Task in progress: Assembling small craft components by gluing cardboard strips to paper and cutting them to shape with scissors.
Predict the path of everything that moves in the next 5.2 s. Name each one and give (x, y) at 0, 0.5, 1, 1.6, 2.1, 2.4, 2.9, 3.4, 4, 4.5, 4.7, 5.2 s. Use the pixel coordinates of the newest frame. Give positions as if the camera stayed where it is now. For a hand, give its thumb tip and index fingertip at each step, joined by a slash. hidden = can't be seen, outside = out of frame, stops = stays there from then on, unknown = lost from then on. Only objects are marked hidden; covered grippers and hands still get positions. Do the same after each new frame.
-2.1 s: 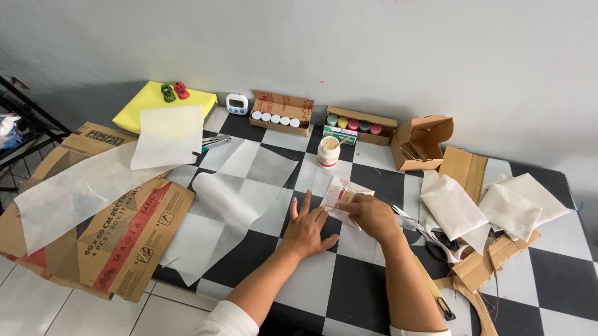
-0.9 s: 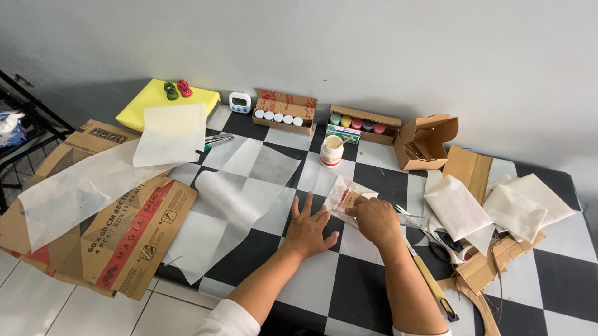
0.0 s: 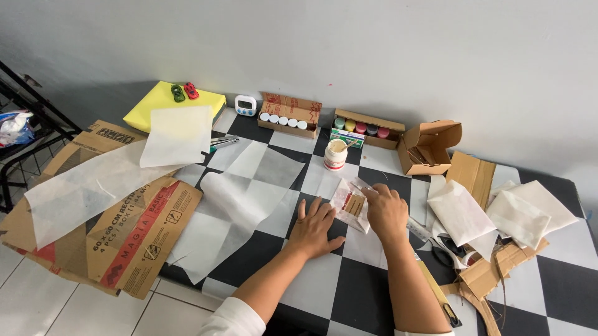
paper-wrapped cardboard square: (353, 204) (354, 207) (354, 208) (355, 207) (354, 207) (354, 206) (355, 206) (356, 197) (363, 191) stops
steel ruler: (417, 228) (417, 228) (417, 228) (417, 228) (417, 228) (417, 228) (410, 214) (405, 216) stops
left hand: (341, 238)/(333, 213) (344, 239)/(335, 211) (344, 240)/(334, 211) (342, 239)/(335, 211) (343, 238)/(335, 212) (341, 239)/(335, 213) (329, 219)/(324, 208) (316, 211)/(315, 199) (325, 208)/(320, 225) (366, 237)/(367, 216) (360, 235)/(361, 217) (339, 221)/(341, 208)
right hand: (372, 201)/(364, 194) (373, 204)/(358, 201) (382, 209)/(366, 208) (372, 202)/(366, 197) (374, 199)/(371, 201) (373, 201)/(369, 198) (381, 208)/(376, 195) (380, 207)/(383, 188) (325, 211)/(323, 199) (397, 227)/(374, 200) (398, 243)/(367, 214) (359, 252)/(339, 218)

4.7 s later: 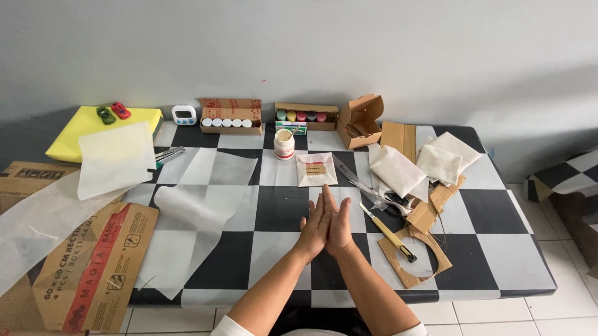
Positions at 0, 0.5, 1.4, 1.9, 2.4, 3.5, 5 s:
white translucent paper piece: (420, 191) (420, 191) (415, 194) (371, 215) (312, 200) (294, 190) (274, 178)
black-handled scissors: (385, 201) (385, 201) (385, 201) (385, 201) (385, 201) (393, 201) (323, 220)
left hand: (321, 205)/(319, 190) (300, 199)/(300, 189) (316, 215)/(314, 219) (344, 212)/(344, 211) (305, 200)/(307, 198) (292, 194)/(293, 188) (270, 181)/(266, 176)
right hand: (352, 200)/(323, 185) (321, 214)/(299, 193) (424, 196)/(422, 192) (387, 198)/(382, 189) (340, 214)/(342, 197) (408, 216)/(407, 206) (322, 233)/(323, 219)

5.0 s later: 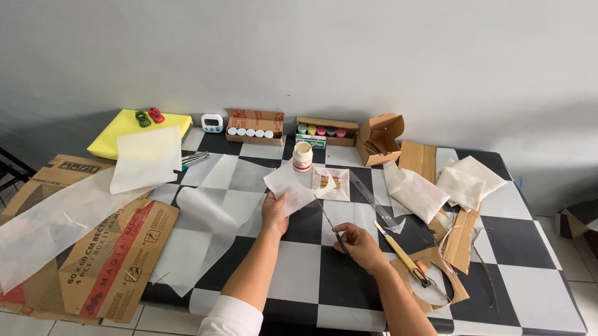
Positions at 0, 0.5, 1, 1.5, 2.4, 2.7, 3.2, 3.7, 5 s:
white translucent paper piece: (291, 188) (296, 188) (292, 186) (290, 188) (290, 188) (288, 187) (288, 188) (288, 188) (310, 173)
black-handled scissors: (335, 232) (329, 221) (324, 219) (320, 218) (321, 219) (319, 217) (317, 217) (317, 217) (334, 210)
left hand: (287, 190)/(283, 185) (296, 190)/(290, 186) (288, 191)/(283, 185) (291, 193)/(286, 186) (294, 194)/(287, 185) (291, 193)/(284, 184) (293, 194)/(285, 185) (298, 197)/(289, 188) (321, 183)/(312, 174)
right hand: (333, 245)/(335, 232) (320, 224)/(323, 219) (321, 234)/(324, 226) (320, 235)/(321, 224) (319, 236)/(321, 225) (319, 238)/(321, 227) (319, 237)/(321, 227) (321, 236)/(321, 226) (326, 226)/(332, 216)

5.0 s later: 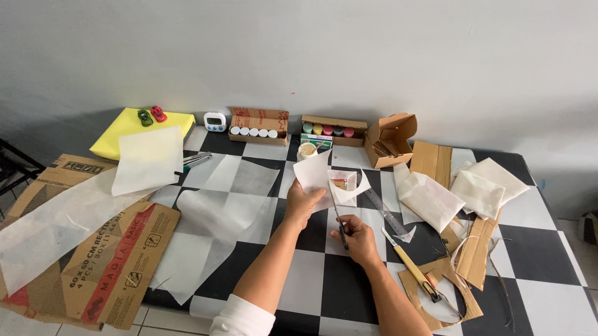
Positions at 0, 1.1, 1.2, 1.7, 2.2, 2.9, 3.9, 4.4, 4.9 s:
white translucent paper piece: (314, 178) (323, 189) (323, 188) (329, 196) (326, 197) (309, 202) (315, 212) (331, 217) (347, 213)
black-handled scissors: (339, 218) (341, 219) (340, 218) (344, 219) (355, 216) (359, 220) (372, 212) (367, 210) (361, 210)
curved white paper offcut: hidden hidden hidden (367, 205) (367, 205) (367, 205) (369, 187) (373, 190) (373, 190)
left hand: (326, 190)/(317, 179) (333, 202)/(324, 190) (334, 204)/(325, 190) (341, 212)/(334, 199) (339, 212)/(330, 199) (308, 200)/(303, 191) (308, 206)/(307, 198) (335, 213)/(333, 201) (347, 212)/(341, 207)
right hand: (331, 232)/(338, 222) (332, 231)/(340, 221) (331, 231)/(340, 221) (332, 230)/(342, 221) (342, 221)/(351, 215) (363, 235)/(360, 219) (372, 226)/(380, 207) (350, 222)/(361, 209) (353, 220)/(362, 209)

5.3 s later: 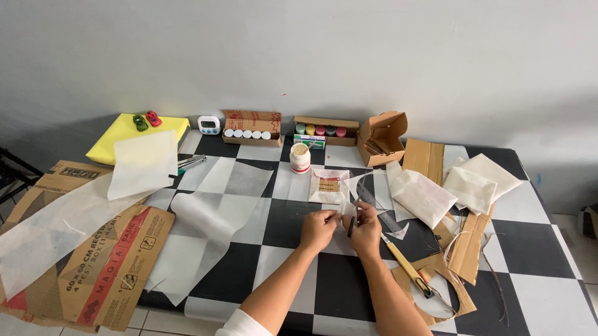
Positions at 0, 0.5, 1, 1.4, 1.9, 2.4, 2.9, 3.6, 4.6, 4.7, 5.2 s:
white translucent paper piece: (342, 211) (340, 218) (335, 210) (337, 207) (335, 208) (329, 208) (277, 187) (305, 195) (317, 208) (316, 207) (308, 206)
black-handled scissors: (355, 210) (359, 209) (358, 212) (351, 213) (379, 203) (371, 202) (341, 228) (343, 221) (345, 221) (344, 219) (372, 206)
left hand: (341, 216)/(341, 214) (340, 217)/(343, 217) (335, 212)/(338, 215) (341, 215)/(343, 215) (332, 208)/(332, 212) (333, 214)/(333, 217) (296, 190)/(298, 196) (315, 203)/(315, 207) (320, 205)/(319, 209) (322, 206)/(321, 210) (315, 207)/(315, 211)
right hand: (346, 219)/(358, 204) (342, 219)/(358, 202) (346, 217)/(359, 205) (342, 219)/(352, 210) (357, 208)/(373, 199) (350, 214)/(362, 204) (354, 237)/(331, 241) (357, 228)/(335, 230) (355, 230)/(336, 232) (355, 227)/(337, 230) (357, 214)/(362, 211)

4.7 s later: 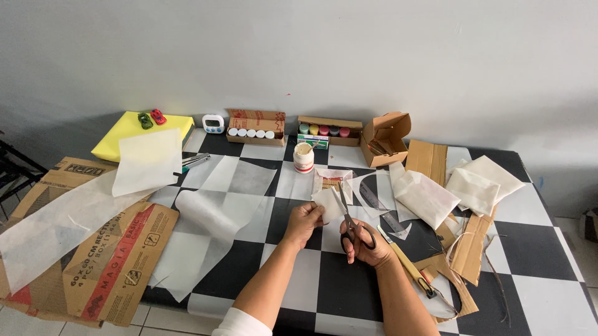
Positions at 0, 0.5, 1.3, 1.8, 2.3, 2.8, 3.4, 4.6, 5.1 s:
paper-wrapped cardboard square: (334, 184) (334, 184) (334, 184) (337, 186) (330, 186) (324, 212) stops
white translucent paper piece: (327, 203) (319, 203) (269, 173) (307, 157) (299, 168) (299, 168) (305, 199) (295, 194) (291, 192)
black-handled scissors: (348, 219) (375, 207) (421, 235) (419, 227) stops
left hand: (325, 206)/(324, 210) (318, 207)/(318, 211) (285, 185)/(286, 183) (335, 184)/(337, 183) (312, 190)/(306, 170) (310, 221)/(311, 197) (318, 232)/(308, 190) (318, 232)/(313, 197) (318, 232)/(317, 210)
right hand: (358, 227)/(340, 230) (360, 214)/(365, 212) (426, 231)/(431, 225) (361, 220)/(361, 211) (356, 202)/(352, 194) (378, 214)/(370, 206) (327, 210)/(321, 203) (323, 206)/(322, 204) (324, 199)/(321, 196)

